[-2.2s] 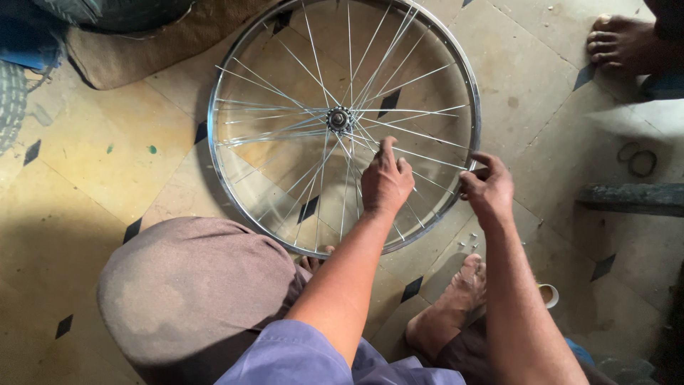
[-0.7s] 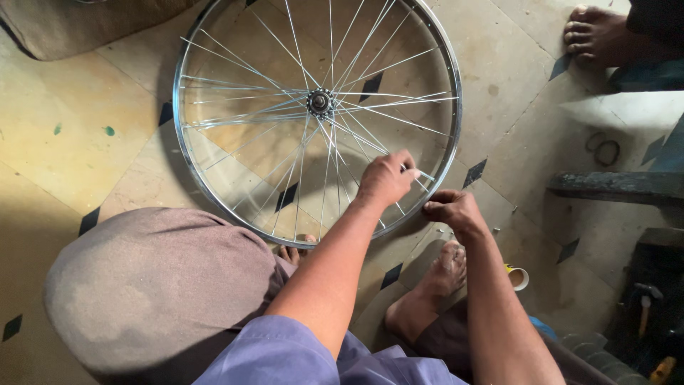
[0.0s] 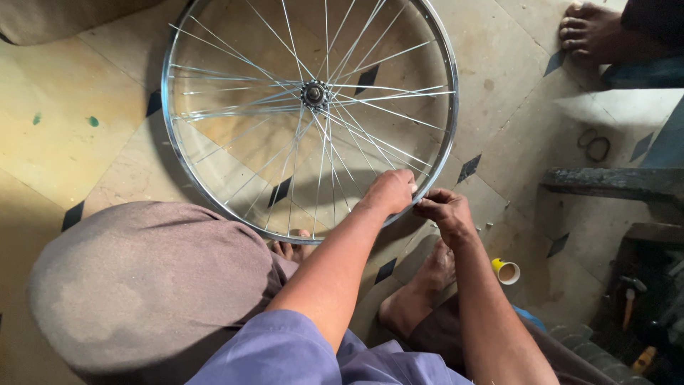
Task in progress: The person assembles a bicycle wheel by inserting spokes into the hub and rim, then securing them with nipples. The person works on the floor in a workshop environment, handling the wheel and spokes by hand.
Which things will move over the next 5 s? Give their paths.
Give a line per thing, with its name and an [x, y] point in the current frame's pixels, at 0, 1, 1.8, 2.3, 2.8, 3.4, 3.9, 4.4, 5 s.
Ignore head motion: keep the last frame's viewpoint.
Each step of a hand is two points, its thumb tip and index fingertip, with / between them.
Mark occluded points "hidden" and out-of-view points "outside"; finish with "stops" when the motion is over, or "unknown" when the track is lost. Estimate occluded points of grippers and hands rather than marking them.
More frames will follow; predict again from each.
left hand: [411, 188]/[411, 185] [427, 163]/[426, 162] [427, 166]/[425, 164] [418, 174]/[419, 167] [417, 177]/[420, 172] [410, 181]/[414, 169] [400, 189]/[403, 181] [398, 156]/[391, 142] [425, 163]/[424, 162]
right hand: [420, 201]/[420, 199] [433, 178]/[435, 173] [435, 177]/[439, 166] [446, 169]/[442, 171] [441, 172]/[438, 175] [439, 216]/[446, 208] [441, 197]/[440, 195] [442, 183]/[440, 182] [433, 171]/[433, 166]

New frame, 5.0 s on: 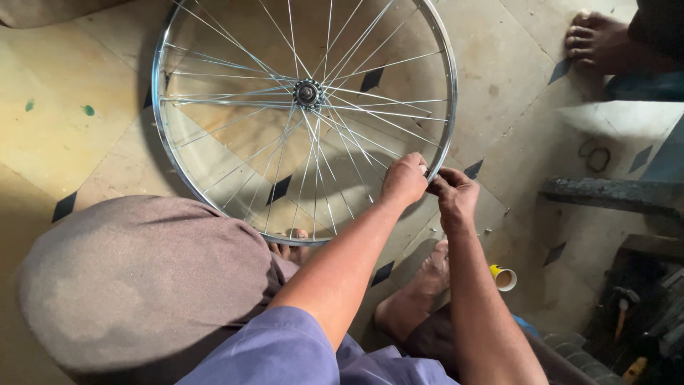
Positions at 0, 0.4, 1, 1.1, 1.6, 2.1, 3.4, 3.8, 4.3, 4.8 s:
spoked metal bicycle wheel: [307, 94] [304, 97] [304, 97] [304, 98] [304, 96] [312, 90] [365, 50] [357, 62] [352, 58] [350, 67]
left hand: [424, 168]/[423, 167] [424, 169]/[423, 168] [423, 170]/[423, 167] [422, 170]/[422, 167] [427, 165]/[426, 164] [439, 155]/[434, 149] [421, 185]/[416, 182] [417, 198]/[415, 192] [415, 199]/[412, 195] [416, 200]/[409, 198]
right hand: [432, 176]/[432, 171] [430, 177]/[435, 167] [433, 176]/[436, 166] [433, 175]/[437, 161] [446, 162]/[443, 162] [461, 143]/[457, 151] [452, 169]/[438, 185] [481, 174]/[467, 180] [466, 213]/[467, 200] [458, 212]/[459, 207]

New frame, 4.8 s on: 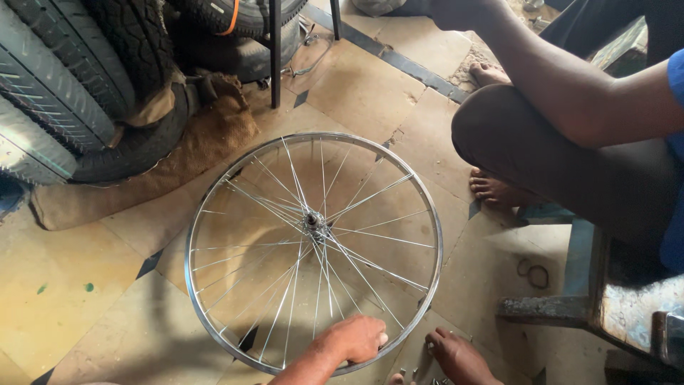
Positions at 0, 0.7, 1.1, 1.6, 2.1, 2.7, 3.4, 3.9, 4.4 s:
spoked metal bicycle wheel: [315, 233] [313, 240] [302, 241] [299, 250] [304, 244] stops
left hand: [382, 341]/[378, 339] [372, 356]/[369, 352] [352, 363]/[353, 357] [333, 260]/[335, 271] [345, 267]/[353, 260] [348, 286]/[349, 271] [351, 279]/[343, 270] [358, 275]/[339, 269] [369, 283]/[365, 275]
right hand: [433, 350]/[433, 345] [442, 308]/[435, 308] [422, 302]/[418, 305] [424, 310]/[420, 314] [428, 307]/[425, 311] [427, 313]/[423, 317] [425, 327]/[422, 326] [416, 340]/[412, 340] [413, 336]/[410, 334]

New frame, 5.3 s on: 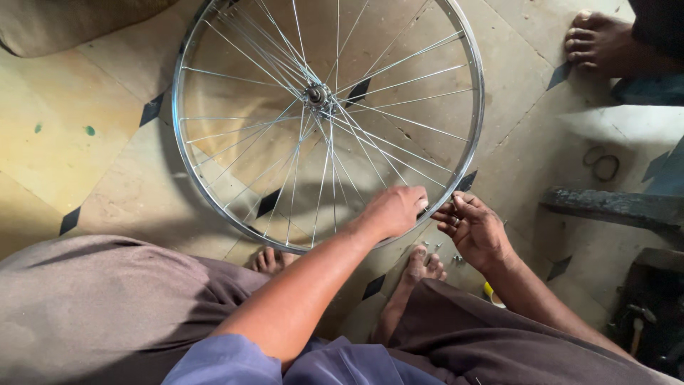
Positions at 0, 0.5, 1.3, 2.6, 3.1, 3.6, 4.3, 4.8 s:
spoked metal bicycle wheel: [320, 98] [325, 100] [325, 101] [319, 102] [320, 102] [321, 115] stops
left hand: [426, 200]/[421, 201] [425, 204]/[426, 204] [428, 203]/[428, 203] [418, 208]/[413, 203] [420, 210]/[414, 205] [396, 235]/[397, 224] [411, 183]/[397, 167] [437, 199]/[435, 198]
right hand: [460, 200]/[453, 197] [440, 217]/[437, 213] [438, 216]/[436, 212] [441, 216]/[433, 211] [443, 241]/[439, 235] [459, 209]/[452, 202] [453, 205]/[451, 199] [453, 210]/[451, 207]

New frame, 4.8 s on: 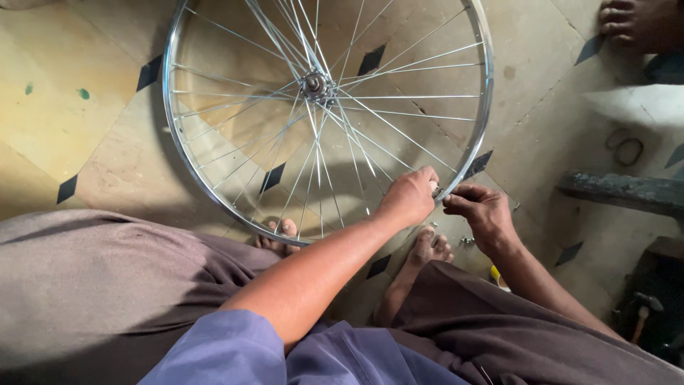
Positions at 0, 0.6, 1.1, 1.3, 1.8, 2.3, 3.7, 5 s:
left hand: [433, 185]/[431, 184] [440, 179]/[437, 181] [440, 179]/[438, 182] [440, 179]/[438, 182] [441, 180]/[439, 182] [441, 180]/[439, 183] [439, 179]/[427, 180] [445, 193]/[438, 185]
right hand: [449, 197]/[448, 194] [451, 191]/[453, 185] [452, 196]/[450, 192] [455, 192]/[455, 186] [455, 196]/[454, 191] [453, 192]/[458, 179] [477, 182]/[477, 174] [512, 126]/[508, 122]

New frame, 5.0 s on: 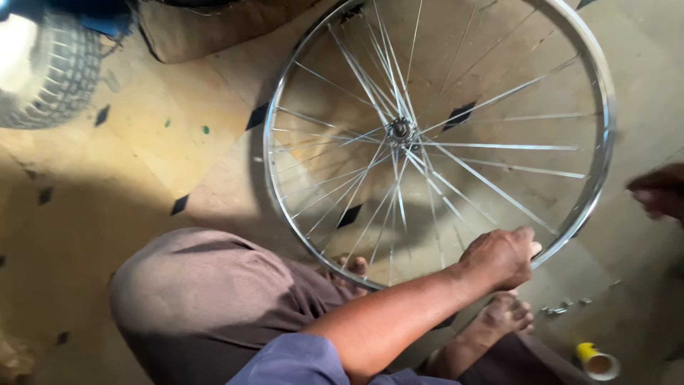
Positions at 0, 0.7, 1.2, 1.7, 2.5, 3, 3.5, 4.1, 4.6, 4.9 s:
spoked metal bicycle wheel: [411, 135] [407, 136] [394, 145] [385, 144] [369, 147] [366, 150] [380, 150] [379, 154] [387, 163] [391, 160]
left hand: [532, 253]/[524, 243] [496, 248]/[488, 243] [455, 262]/[448, 258] [417, 152]/[417, 149] [407, 124]/[374, 111] [400, 120]/[402, 109] [478, 201]/[481, 192] [469, 186]/[450, 203] [377, 129]/[371, 120] [387, 122]/[379, 122]
right hand: [613, 191]/[608, 186] [606, 236]/[605, 234] [617, 245]/[617, 244] [616, 249]/[621, 245] [631, 256]/[630, 255] [633, 261]/[631, 258] [595, 279]/[595, 278] [598, 268]/[596, 266] [602, 272]/[603, 272] [604, 271]/[605, 270]

